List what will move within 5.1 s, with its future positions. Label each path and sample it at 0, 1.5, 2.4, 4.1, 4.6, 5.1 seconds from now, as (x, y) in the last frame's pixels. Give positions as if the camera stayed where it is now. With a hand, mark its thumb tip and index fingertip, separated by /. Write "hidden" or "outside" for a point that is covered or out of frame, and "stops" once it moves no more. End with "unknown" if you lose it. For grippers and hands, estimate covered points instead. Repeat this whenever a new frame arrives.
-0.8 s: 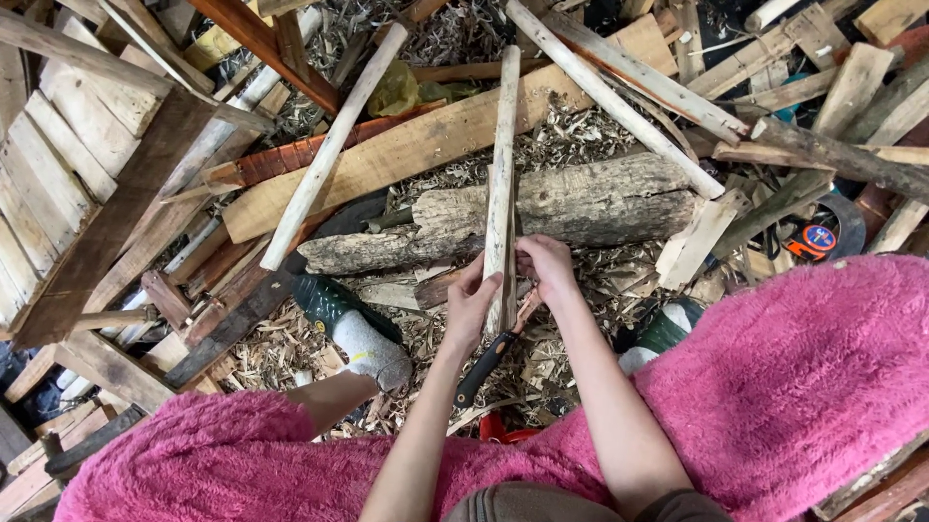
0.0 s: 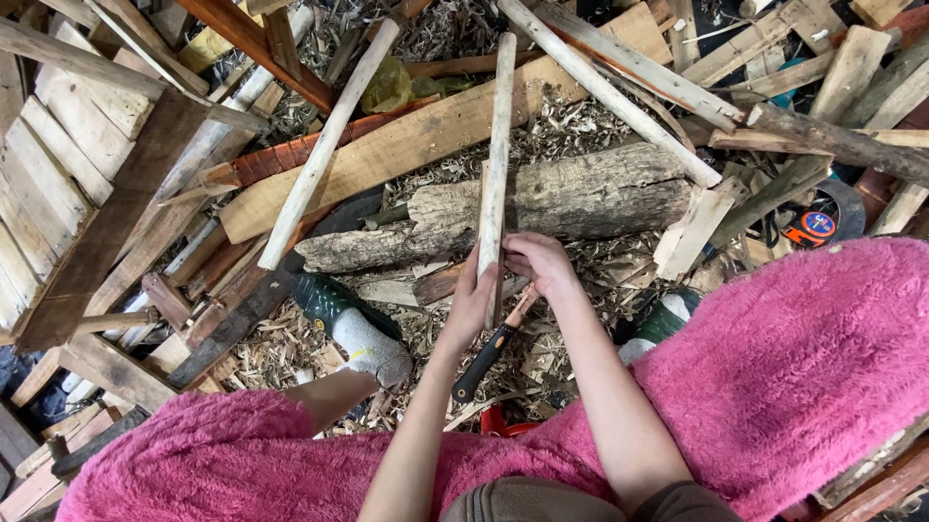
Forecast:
long pale debarked stick: (496, 171) (475, 194) (485, 188) (487, 178) (474, 183) (479, 174)
short flat split piece of wood: (486, 239) (532, 212) (548, 202) (568, 181) stops
left hand: (498, 255)/(485, 235) (485, 239)/(496, 240) (503, 237)/(513, 240) unknown
right hand: (505, 242)/(508, 236) (550, 212)/(558, 211) (560, 215)/(568, 215) (582, 186)/(591, 181) (481, 240)/(495, 240) (492, 249)/(493, 241)

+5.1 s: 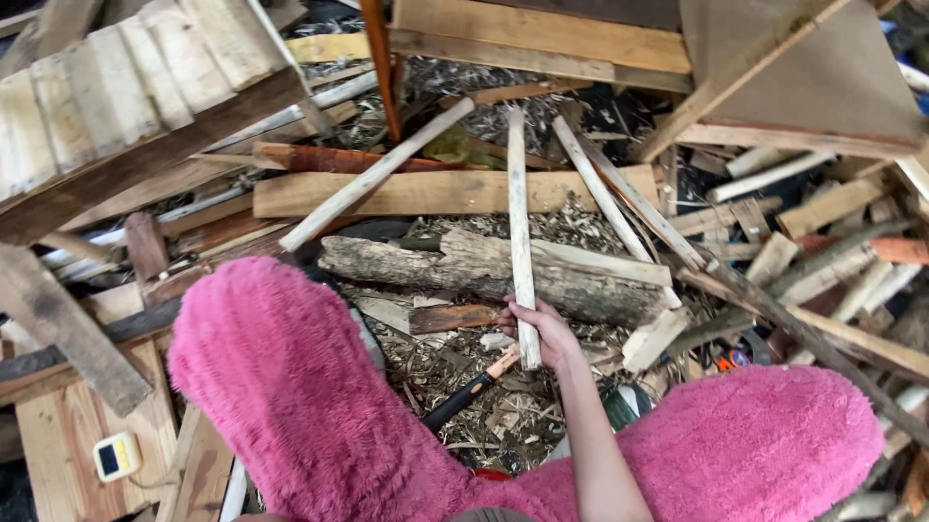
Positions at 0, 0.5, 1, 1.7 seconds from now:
long pale debarked stick: (520, 239) (564, 230) (706, 227) (522, 177)
left hand: (346, 241)/(341, 236) (462, 482)/(465, 482) outside (529, 284)/(525, 275)
right hand: (511, 304)/(508, 299) (536, 301)/(532, 291) (567, 311)/(571, 288) (499, 360)/(507, 314)

